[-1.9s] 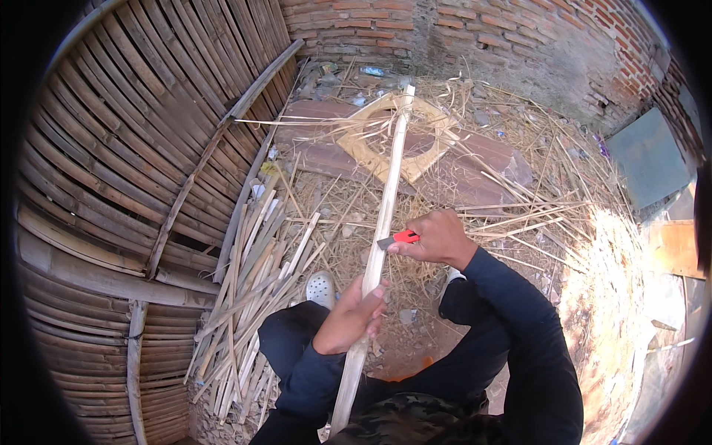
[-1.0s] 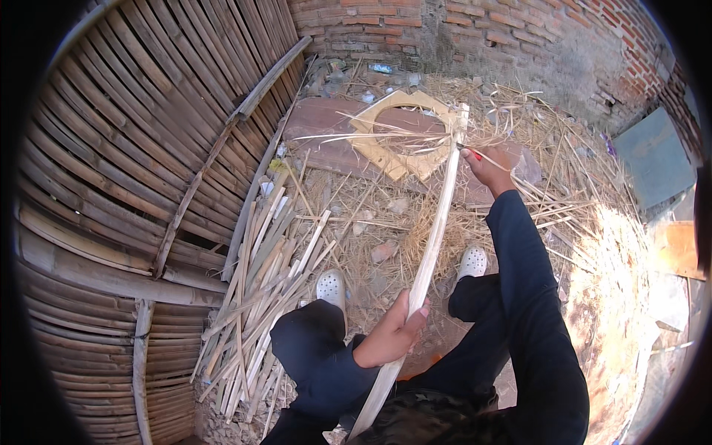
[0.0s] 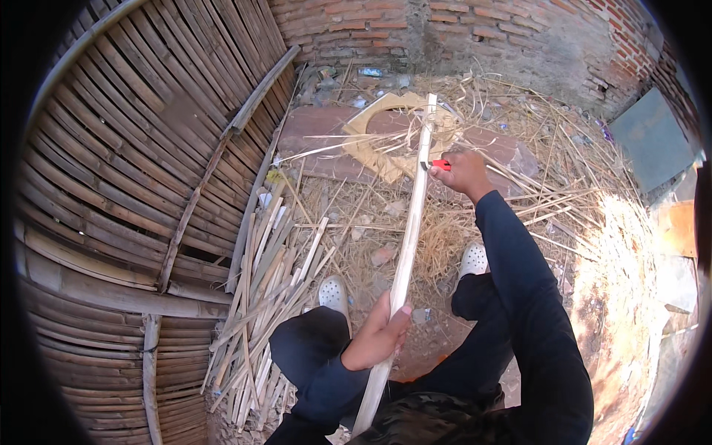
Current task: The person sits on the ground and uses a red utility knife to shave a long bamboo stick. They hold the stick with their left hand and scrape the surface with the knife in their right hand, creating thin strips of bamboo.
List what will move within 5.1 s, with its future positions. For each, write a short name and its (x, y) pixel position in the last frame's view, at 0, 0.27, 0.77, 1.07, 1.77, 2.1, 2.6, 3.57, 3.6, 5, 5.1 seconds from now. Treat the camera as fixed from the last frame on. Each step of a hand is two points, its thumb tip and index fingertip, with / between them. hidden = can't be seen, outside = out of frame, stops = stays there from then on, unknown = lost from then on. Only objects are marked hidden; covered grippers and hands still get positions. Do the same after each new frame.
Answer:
long pale bamboo stick: (405, 265) (413, 273) (416, 281) (400, 278) (398, 242) (402, 245) (378, 254) (409, 269) (403, 268) (412, 276) (413, 273)
red utility knife: (441, 165) (453, 154) (459, 160) (445, 179) (421, 212) (436, 157) (396, 222) hidden hidden (455, 154) (455, 153)
left hand: (410, 307)/(411, 302) (419, 313)/(418, 304) (419, 329)/(418, 328) (402, 319)/(409, 309) (407, 270)/(404, 263) (412, 276)/(410, 260) (387, 274)/(389, 264) (417, 289)/(413, 267) (410, 286)/(410, 267) (413, 294)/(424, 280) (414, 293)/(424, 279)
right hand: (424, 174)/(444, 171) (440, 156)/(454, 156) (443, 158)/(460, 166) (445, 149)/(454, 192) (405, 226)/(429, 213) (421, 163)/(443, 168) (383, 225)/(413, 222) (436, 151)/(453, 176) (429, 160)/(451, 183) (438, 154)/(458, 162) (441, 151)/(460, 163)

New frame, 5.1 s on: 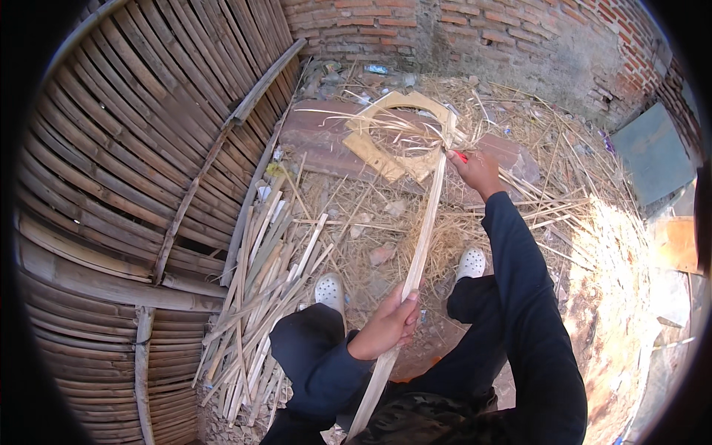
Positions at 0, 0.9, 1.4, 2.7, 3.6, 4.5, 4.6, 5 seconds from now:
long pale bamboo stick: (415, 276) (386, 261) (410, 272) (376, 265) (405, 277) (384, 261) (382, 261) (413, 285)
red utility knife: (461, 157) (410, 224) (457, 154) (404, 216) (450, 159) (410, 218) (409, 216) (456, 173)
left hand: (416, 297)/(426, 283) (392, 289)/(398, 264) (413, 308)/(421, 279) (381, 297)/(392, 283) (413, 302)/(418, 285) (380, 282)/(399, 279) (380, 282)/(399, 277) (404, 310)/(422, 307)
right hand: (447, 154)/(465, 166) (396, 236)/(423, 228) (439, 153)/(457, 168) (393, 215)/(418, 219) (435, 156)/(456, 172) (397, 234)/(424, 220) (396, 231)/(424, 217) (439, 163)/(459, 172)

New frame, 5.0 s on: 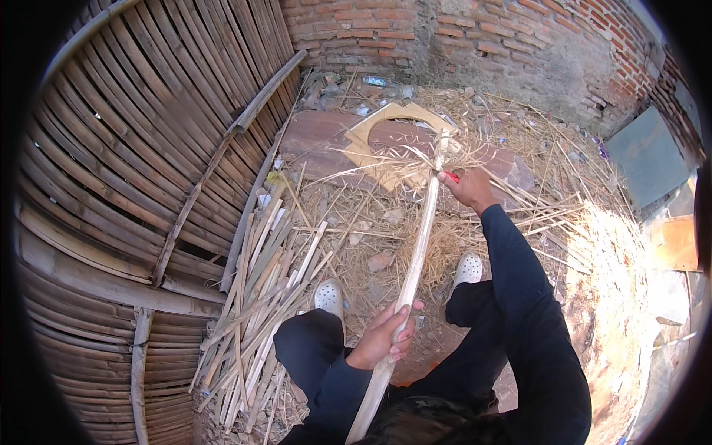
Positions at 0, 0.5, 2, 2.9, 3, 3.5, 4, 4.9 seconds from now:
long pale bamboo stick: (411, 283) (384, 266) (391, 273) (395, 282) (388, 278) (384, 276) stops
red utility knife: (452, 178) (409, 235) (412, 226) (429, 197) (431, 194) (404, 235) (408, 187) (413, 196)
left hand: (403, 306)/(420, 304) (374, 294)/(397, 292) (385, 308)/(402, 305) (385, 324)/(402, 321) (379, 321)/(397, 318) (382, 310)/(396, 306) (382, 315)/(393, 310) (375, 324)/(391, 318)
right hand: (436, 169)/(454, 177) (396, 251)/(420, 238) (399, 243)/(424, 224) (422, 170)/(437, 189) (412, 193)/(429, 211) (392, 251)/(417, 238) (394, 195)/(414, 192) (400, 201)/(420, 209)

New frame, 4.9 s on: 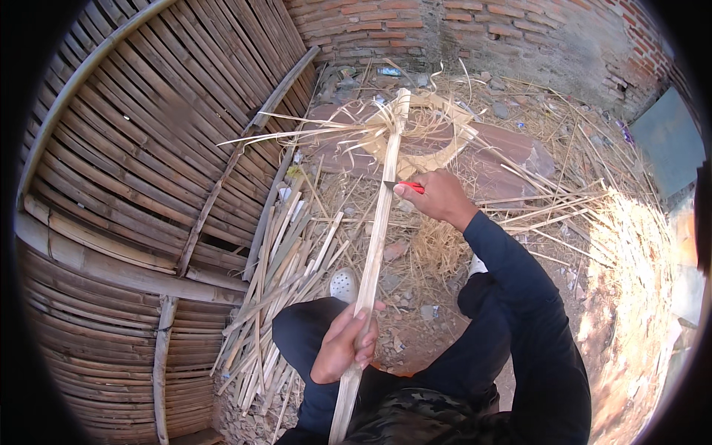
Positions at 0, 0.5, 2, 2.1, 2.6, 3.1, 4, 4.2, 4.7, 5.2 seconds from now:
long pale bamboo stick: (372, 265) (387, 274) (379, 257) (382, 254) (397, 267) (383, 266) (370, 270) (382, 275) (365, 271) (368, 271)
red utility knife: (412, 187) (422, 168) (412, 219) (411, 213) (442, 155) (411, 196) (395, 234) (419, 170) (394, 224) (395, 223)
left hand: (363, 312)/(382, 307) (386, 315)/(397, 312) (374, 292)/(380, 268) (376, 293)/(381, 266) (389, 309)/(394, 285) (377, 314)/(373, 279) (358, 318)/(370, 292) (367, 327)/(380, 302) (349, 324)/(368, 303) (355, 325)/(371, 298)
right hand: (396, 192)/(422, 199) (408, 172)/(435, 177) (400, 217)/(426, 215) (396, 219)/(423, 212) (424, 157)/(448, 175) (393, 215)/(421, 201) (380, 247)/(408, 238) (400, 188)/(429, 197) (381, 233)/(410, 223) (380, 248)/(409, 232)

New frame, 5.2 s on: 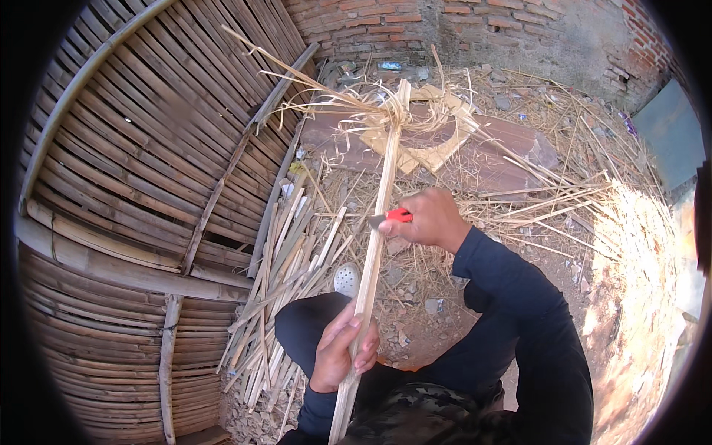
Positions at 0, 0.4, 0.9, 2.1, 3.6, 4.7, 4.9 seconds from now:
long pale bamboo stick: (370, 263) (390, 263) (379, 253) (377, 263) (391, 263) (382, 252) (393, 254)
red utility knife: (397, 215) (430, 159) (407, 202) (411, 165) (431, 167) (423, 154) (438, 147)
left hand: (357, 318)/(373, 291) (374, 327)/(385, 296) (362, 317)/(377, 288) (380, 337)/(374, 292) (381, 323)/(387, 295) (365, 314)/(390, 300) (366, 316)/(393, 306)
right hand: (382, 240)/(412, 224) (411, 165)/(439, 167) (391, 211)/(421, 210) (396, 175)/(420, 176) (411, 166)/(440, 184) (405, 167)/(430, 169) (416, 151)/(441, 164)

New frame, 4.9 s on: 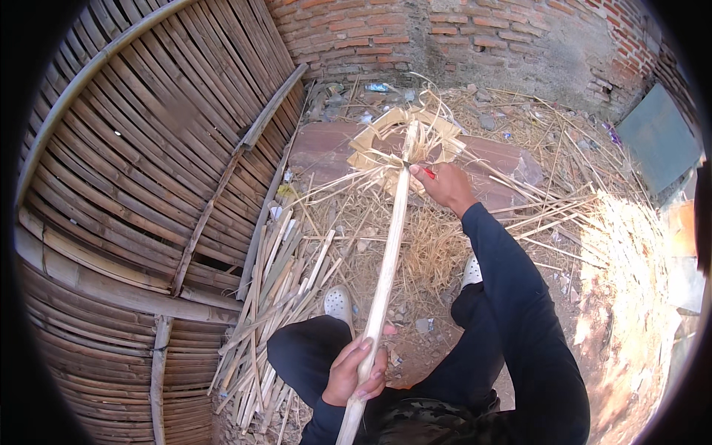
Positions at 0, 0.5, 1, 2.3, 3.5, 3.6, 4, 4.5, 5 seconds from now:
long pale bamboo stick: (386, 278) (371, 270) (369, 275) (344, 280) (371, 277) (372, 277) (371, 279) stops
red utility knife: (427, 171) (399, 227) (397, 225) (411, 228) (401, 227) (401, 227) (397, 241) (406, 220) (405, 194)
left hand: (362, 339)/(387, 328) (353, 327)/(364, 347) (352, 333)/(368, 354) (349, 324)/(358, 331) (358, 328)/(375, 339) (359, 331)/(376, 341) (359, 340)/(376, 349) stops
right hand: (406, 175)/(430, 188) (387, 233)/(414, 221) (383, 235)/(411, 223) (391, 236)/(411, 243) (383, 252)/(409, 235) (387, 227)/(413, 218) (384, 241)/(403, 231) (390, 230)/(413, 227) (389, 208)/(414, 207)

